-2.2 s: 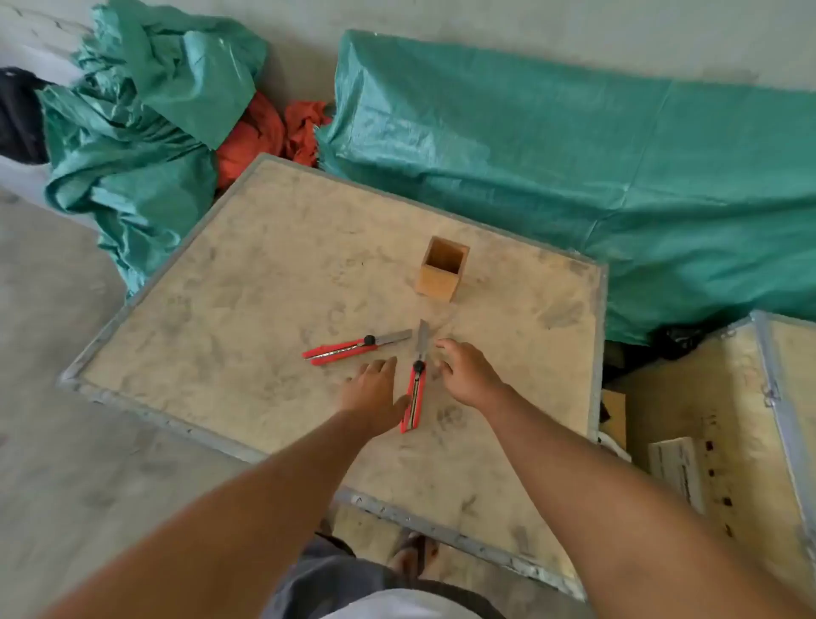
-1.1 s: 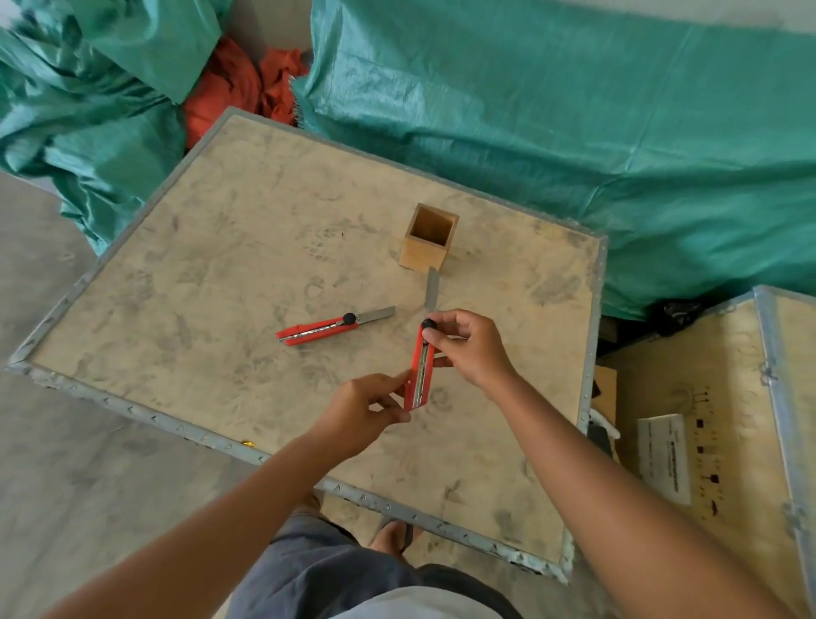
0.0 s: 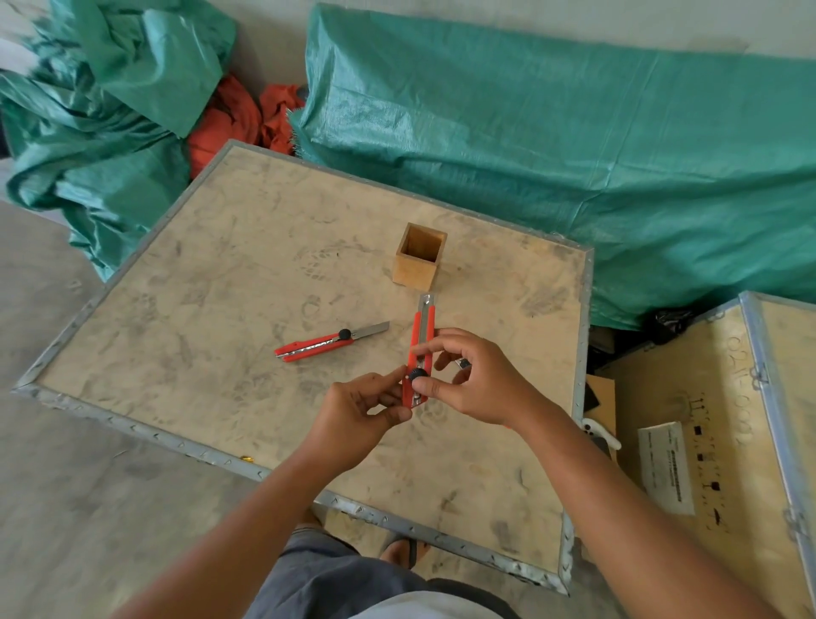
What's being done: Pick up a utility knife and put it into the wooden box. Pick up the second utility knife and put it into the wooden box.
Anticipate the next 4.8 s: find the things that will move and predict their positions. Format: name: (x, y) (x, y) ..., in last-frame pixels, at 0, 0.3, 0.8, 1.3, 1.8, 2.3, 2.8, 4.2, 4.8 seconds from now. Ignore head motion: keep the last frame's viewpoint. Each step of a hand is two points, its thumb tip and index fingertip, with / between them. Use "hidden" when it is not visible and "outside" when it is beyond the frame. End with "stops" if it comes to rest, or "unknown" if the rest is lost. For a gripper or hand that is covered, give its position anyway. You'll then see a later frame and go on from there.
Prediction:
red utility knife: (422, 347) (419, 335) (426, 280) (449, 211) (434, 237) stops
red utility knife: (328, 342) (328, 342) (328, 342) (328, 342) (328, 342) (328, 342) (324, 339) (416, 282) (422, 266)
left hand: (406, 412)/(408, 364) (403, 400)/(407, 352) (400, 340)/(407, 298) (411, 255)/(399, 216) (405, 256)/(403, 236) (363, 279)/(363, 265) (300, 361)/(304, 338) (389, 338)/(400, 303) (405, 326)/(412, 284)
right hand: (414, 382)/(412, 361) (407, 372)/(413, 353) (431, 289)/(431, 269) (452, 221)/(454, 202) (442, 245)/(438, 227) (413, 278)/(416, 267) (338, 343)/(349, 326) (412, 315)/(408, 301) (414, 300)/(418, 287)

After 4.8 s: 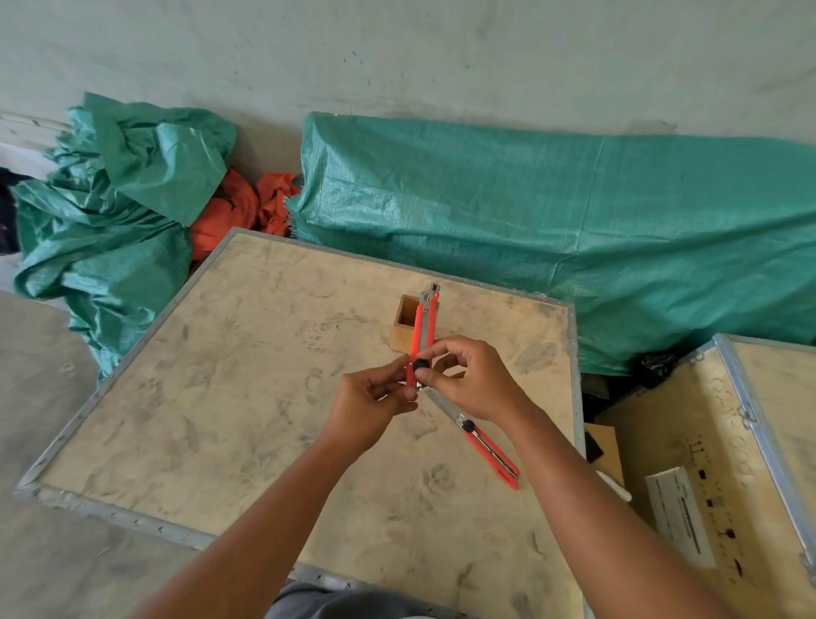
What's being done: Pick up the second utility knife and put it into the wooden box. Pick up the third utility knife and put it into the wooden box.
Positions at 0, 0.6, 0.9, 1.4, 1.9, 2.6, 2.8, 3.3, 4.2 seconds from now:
red utility knife: (422, 340) (430, 321) (434, 296) (418, 297) (412, 305) stops
red utility knife: (479, 440) (479, 440) (479, 440) (479, 440) (479, 440) (481, 443) (481, 448) (478, 457) (436, 377)
left hand: (411, 397)/(414, 358) (418, 368)/(420, 338) (415, 336)/(414, 309) (411, 325)/(414, 304) (409, 325)/(393, 305) (445, 403)/(446, 389) (450, 410)/(449, 402) (458, 418)/(460, 401) (415, 435)/(417, 407)
right hand: (417, 372)/(419, 360) (427, 332)/(428, 330) (439, 303)/(437, 290) (422, 308)/(416, 295) (438, 319)/(431, 306) (473, 427)/(466, 414) (474, 433)/(464, 421) (475, 442)/(471, 428) (450, 370)/(443, 357)

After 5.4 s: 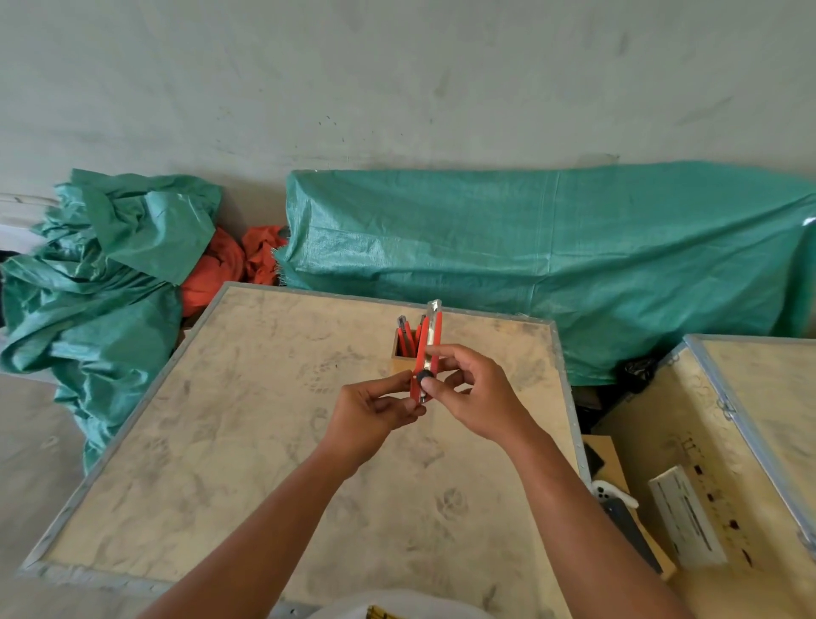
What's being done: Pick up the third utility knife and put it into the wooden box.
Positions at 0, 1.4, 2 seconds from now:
red utility knife: (427, 351) (438, 291) (412, 322)
left hand: (413, 406)/(419, 375) (406, 340)/(408, 316) (407, 356)/(401, 330)
right hand: (424, 381)/(422, 360) (442, 307)/(439, 289) (422, 341)/(421, 326)

